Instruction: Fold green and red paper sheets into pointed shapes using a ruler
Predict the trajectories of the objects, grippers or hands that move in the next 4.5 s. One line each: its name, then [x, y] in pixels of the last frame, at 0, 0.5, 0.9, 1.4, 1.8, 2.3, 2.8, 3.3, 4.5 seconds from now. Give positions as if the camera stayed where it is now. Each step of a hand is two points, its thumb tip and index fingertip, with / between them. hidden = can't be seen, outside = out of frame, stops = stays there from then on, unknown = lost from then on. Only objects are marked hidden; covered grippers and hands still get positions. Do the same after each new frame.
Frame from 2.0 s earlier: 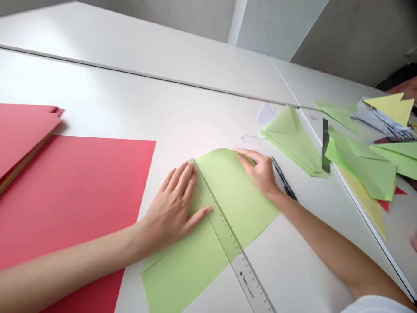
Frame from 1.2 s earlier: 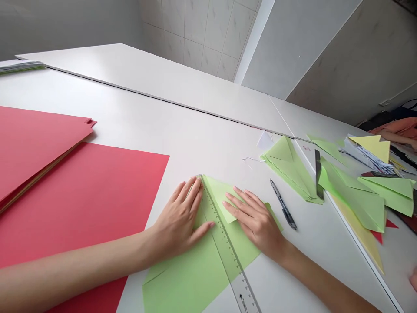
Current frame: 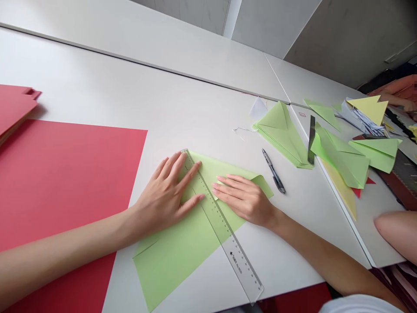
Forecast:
light green paper sheet: [197, 222] [196, 220] [197, 219] [195, 222] [189, 217] [191, 214] [190, 214] [190, 213] [193, 218]
clear plastic ruler: [218, 221] [218, 216] [218, 216] [218, 222] [215, 217] [215, 212] [215, 212] [214, 212] [218, 213]
left hand: [203, 196]/[202, 163] [203, 195]/[205, 162] [203, 193]/[211, 170] [200, 196]/[207, 171] [198, 191]/[202, 174] [199, 191]/[210, 167] [199, 190]/[211, 167] [198, 190]/[210, 166] [206, 194]/[210, 168]
right hand: [224, 193]/[213, 195] [226, 194]/[213, 194] [229, 195]/[214, 193] [211, 195]/[203, 175] [188, 180]/[194, 154] [212, 185]/[218, 159] [246, 183]/[245, 164] [247, 183]/[247, 162] [248, 185]/[249, 164]

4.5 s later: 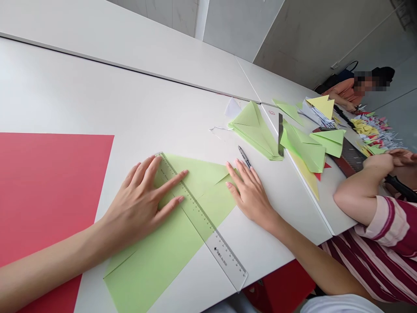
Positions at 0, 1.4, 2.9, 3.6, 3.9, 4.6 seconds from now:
left hand: [183, 199]/[187, 172] [178, 196]/[186, 172] [179, 203]/[182, 176] [179, 203]/[180, 178] [179, 202]/[181, 180] [180, 202]/[184, 178]
right hand: [228, 184]/[227, 164] [231, 182]/[237, 161] [170, 172]/[163, 159] [170, 175]/[163, 160] [160, 173]/[158, 157] [179, 168]/[164, 155]

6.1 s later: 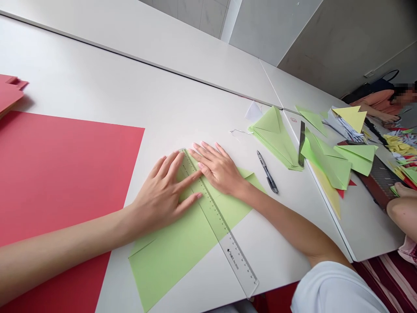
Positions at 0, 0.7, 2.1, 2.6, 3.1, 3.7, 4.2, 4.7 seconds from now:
light green paper sheet: [193, 222] [192, 220] [190, 219] [189, 220] [189, 216] stops
right hand: [199, 164]/[188, 151] [199, 163]/[188, 151] [194, 165]/[184, 152] [186, 164]/[180, 149] [198, 173]/[200, 151] [243, 176]/[238, 159] [221, 195]/[223, 166] [223, 190]/[227, 164]

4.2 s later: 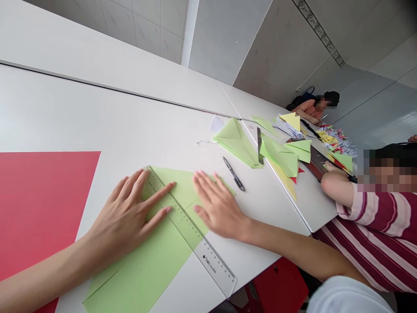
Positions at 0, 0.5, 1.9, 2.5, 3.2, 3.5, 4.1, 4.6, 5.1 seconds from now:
clear plastic ruler: [186, 226] [186, 226] [129, 251] [111, 246] [109, 247] [111, 243] [111, 244] [117, 239] [109, 247]
left hand: [168, 209]/[175, 182] [168, 208]/[177, 183] [164, 213]/[157, 182] [155, 206]/[170, 181] [167, 207]/[173, 183] [167, 205]/[174, 181] [166, 206]/[173, 182] [166, 220]/[180, 197] [156, 226]/[182, 210]
right hand: [192, 207]/[192, 179] [194, 202]/[196, 177] [211, 201]/[207, 180] [187, 220]/[178, 194] [190, 220]/[183, 188] [188, 229]/[182, 189] [208, 198]/[179, 195] [209, 200]/[179, 196] [207, 202]/[175, 197]

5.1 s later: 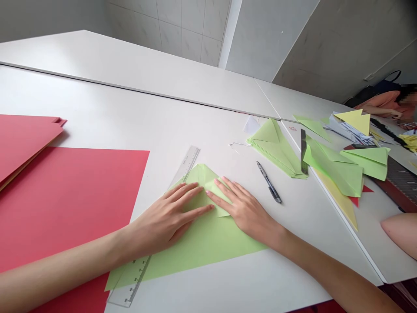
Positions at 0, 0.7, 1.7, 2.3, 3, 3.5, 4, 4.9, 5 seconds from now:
clear plastic ruler: [155, 225] [152, 226] [155, 226] [154, 226] [153, 226] [156, 224] [162, 218] [157, 228] [165, 233]
left hand: [190, 216]/[213, 207] [189, 217]/[213, 209] [190, 219]/[213, 210] [190, 219]/[213, 209] [190, 218]/[214, 210] [191, 218]/[215, 210] [194, 217]/[216, 209] [188, 208]/[191, 182] [194, 211]/[191, 187]
right hand: [236, 203]/[207, 192] [215, 200]/[212, 179] unknown

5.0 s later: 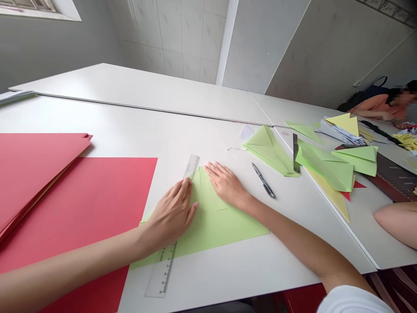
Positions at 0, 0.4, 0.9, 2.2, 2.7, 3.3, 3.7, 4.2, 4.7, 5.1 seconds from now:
light green paper sheet: [201, 217] [213, 216] [212, 216] [216, 210] [216, 215] stops
clear plastic ruler: [174, 223] [216, 222] [231, 215] [229, 211] [232, 215] [233, 212] stops
left hand: [198, 204]/[195, 185] [211, 205]/[212, 199] [215, 214]/[219, 194] [216, 207]/[217, 180] [220, 199]/[215, 183] [222, 200]/[222, 179] [222, 199]/[224, 181] stops

